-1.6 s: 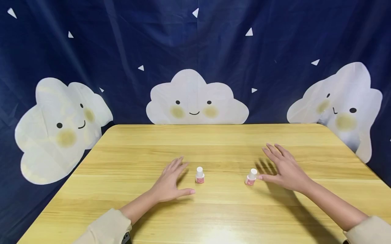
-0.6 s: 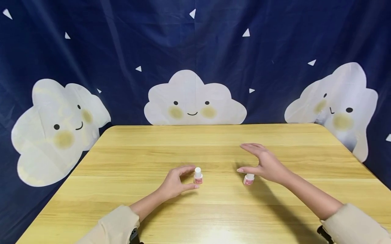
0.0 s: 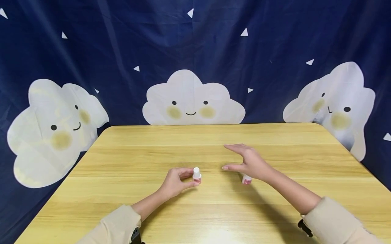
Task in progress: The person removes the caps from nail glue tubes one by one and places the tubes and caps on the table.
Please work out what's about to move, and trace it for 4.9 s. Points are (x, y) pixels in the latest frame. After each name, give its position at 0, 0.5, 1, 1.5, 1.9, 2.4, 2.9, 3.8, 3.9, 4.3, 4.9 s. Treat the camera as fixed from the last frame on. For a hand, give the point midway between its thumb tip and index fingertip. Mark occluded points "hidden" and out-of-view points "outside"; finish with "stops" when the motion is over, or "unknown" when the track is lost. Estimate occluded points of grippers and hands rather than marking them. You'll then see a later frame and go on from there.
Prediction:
right hand: (223, 158) (211, 160) (203, 164) (198, 168) (196, 171) (192, 173) stops

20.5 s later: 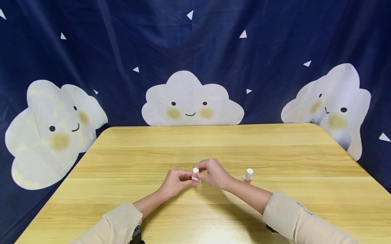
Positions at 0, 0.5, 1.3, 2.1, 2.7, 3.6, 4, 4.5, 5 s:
white nail glue brush cap: (195, 171) (195, 171) (195, 170) (198, 167) (202, 168) (207, 172) (209, 173) stops
right hand: (192, 175) (190, 174) (192, 173) (194, 172) (197, 171) (204, 175) (206, 175) stops

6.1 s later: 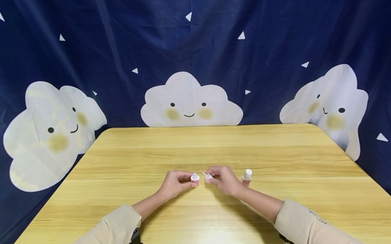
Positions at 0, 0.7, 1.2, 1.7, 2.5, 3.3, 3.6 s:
left hand: (195, 182) (195, 182) (196, 182) (196, 182) (193, 173) (196, 160) (200, 160)
right hand: (205, 180) (204, 180) (205, 181) (206, 181) (214, 175) (227, 162) (234, 163)

